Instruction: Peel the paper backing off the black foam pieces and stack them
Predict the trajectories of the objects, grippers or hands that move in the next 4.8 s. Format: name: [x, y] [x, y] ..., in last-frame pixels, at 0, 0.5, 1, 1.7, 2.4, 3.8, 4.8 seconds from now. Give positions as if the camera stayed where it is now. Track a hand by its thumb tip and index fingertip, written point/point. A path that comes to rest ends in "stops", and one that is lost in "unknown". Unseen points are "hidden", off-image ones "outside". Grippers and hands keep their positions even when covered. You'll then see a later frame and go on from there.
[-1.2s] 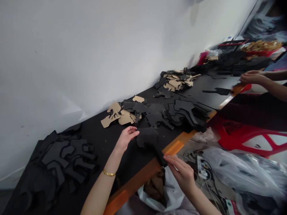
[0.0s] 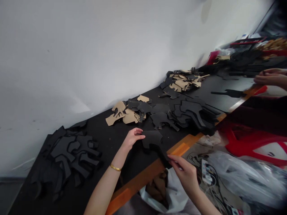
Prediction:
left hand: [146, 137]/[143, 132] [146, 137]/[143, 132] [146, 137]/[143, 132] [146, 137]/[143, 132] [148, 136]/[143, 132] [147, 136]/[144, 133] [138, 128]/[139, 124]
right hand: [172, 161]/[168, 158] [171, 161]/[168, 158] [172, 160]/[167, 158] [173, 158]/[167, 159] [173, 159]/[166, 158] [146, 150]/[148, 136] [149, 150]/[147, 136]

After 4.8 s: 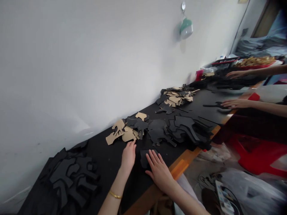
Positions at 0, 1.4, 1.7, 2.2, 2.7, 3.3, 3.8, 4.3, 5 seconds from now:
black foam piece: [146, 158] [182, 117] [183, 122] stops
black foam piece: hidden [139, 124] [152, 168] [154, 188] [153, 193] [153, 203] [148, 190] [147, 190] [108, 162]
tan paper backing: hidden hidden hidden hidden hidden hidden [156, 188] [158, 180] [213, 180]
left hand: [136, 146]/[137, 141] [136, 124]/[135, 124] [150, 158]/[147, 157] [155, 178]/[155, 177] [154, 179]/[152, 180] [154, 185]/[151, 186] [158, 192]/[151, 188] [160, 206]/[159, 211] [98, 158]/[100, 162]
right hand: [148, 170]/[146, 154] [193, 131]/[188, 126] [171, 141]/[166, 140] [154, 173]/[154, 179] [154, 176]/[153, 181] [156, 183]/[153, 186] [152, 186]/[154, 187] [156, 170]/[159, 171] [215, 171]/[216, 169]

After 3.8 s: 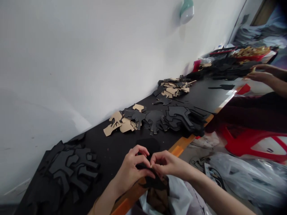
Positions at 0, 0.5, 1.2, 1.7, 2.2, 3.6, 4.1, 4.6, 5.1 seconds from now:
black foam piece: [147, 173] [146, 173] [107, 150] [139, 134] [138, 129] [149, 146] stops
tan paper backing: [155, 170] [156, 164] [204, 161] [161, 186] hidden hidden hidden hidden hidden
left hand: [156, 174]/[150, 171] [159, 185]/[158, 189] [97, 147]/[99, 151] [129, 134]/[124, 131] [127, 131]/[123, 128] [141, 143]/[138, 139] stops
right hand: [151, 169]/[152, 170] [154, 156]/[157, 157] [206, 153]/[207, 152] [165, 187]/[162, 191] [160, 167]/[154, 157] [165, 163]/[161, 160] [165, 164]/[161, 161] [165, 162]/[159, 160] [165, 161]/[160, 159]

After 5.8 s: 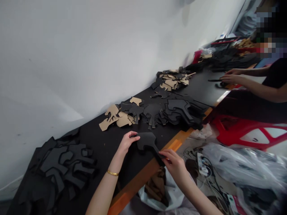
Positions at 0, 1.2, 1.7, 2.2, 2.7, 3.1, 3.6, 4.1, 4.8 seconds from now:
right hand: [165, 157]/[159, 154] [167, 157]/[160, 162] [173, 156]/[162, 155] [149, 149]/[148, 137] [141, 155]/[143, 139] [144, 153]/[143, 140] [146, 152]/[144, 139] [144, 152]/[144, 139] [145, 152]/[140, 152]

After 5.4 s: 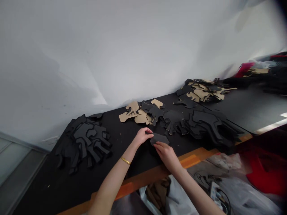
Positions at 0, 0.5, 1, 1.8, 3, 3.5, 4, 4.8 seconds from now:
black foam piece: [160, 141] [160, 142] [159, 142] [158, 142] hidden [166, 144] [211, 121] [211, 120]
black foam piece: hidden hidden hidden hidden [174, 116] [174, 116] [167, 137] [161, 158]
left hand: [154, 136]/[153, 134] [152, 138]/[151, 136] [152, 135]/[151, 136] [144, 127]/[144, 130] [173, 119]/[168, 111] [169, 109]/[167, 109] [163, 123]/[161, 125] [169, 157]/[172, 159]
right hand: [157, 147]/[153, 145] [157, 150]/[152, 150] stops

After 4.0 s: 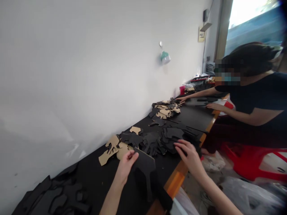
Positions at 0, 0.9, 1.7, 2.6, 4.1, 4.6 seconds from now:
black foam piece: [146, 165] [141, 194] [106, 183] [147, 175] [144, 172] [146, 174]
tan paper backing: hidden [150, 184] [200, 214] hidden hidden hidden
left hand: [139, 152]/[138, 154] [146, 189]/[149, 190] [94, 163]/[91, 165] [137, 167]/[135, 165] [135, 166]/[134, 165] [138, 172]/[136, 167]
right hand: [174, 147]/[172, 146] [149, 177]/[152, 185] [189, 193]/[187, 193] [173, 194]/[177, 179] [166, 198]/[166, 193] [169, 198]/[166, 194]

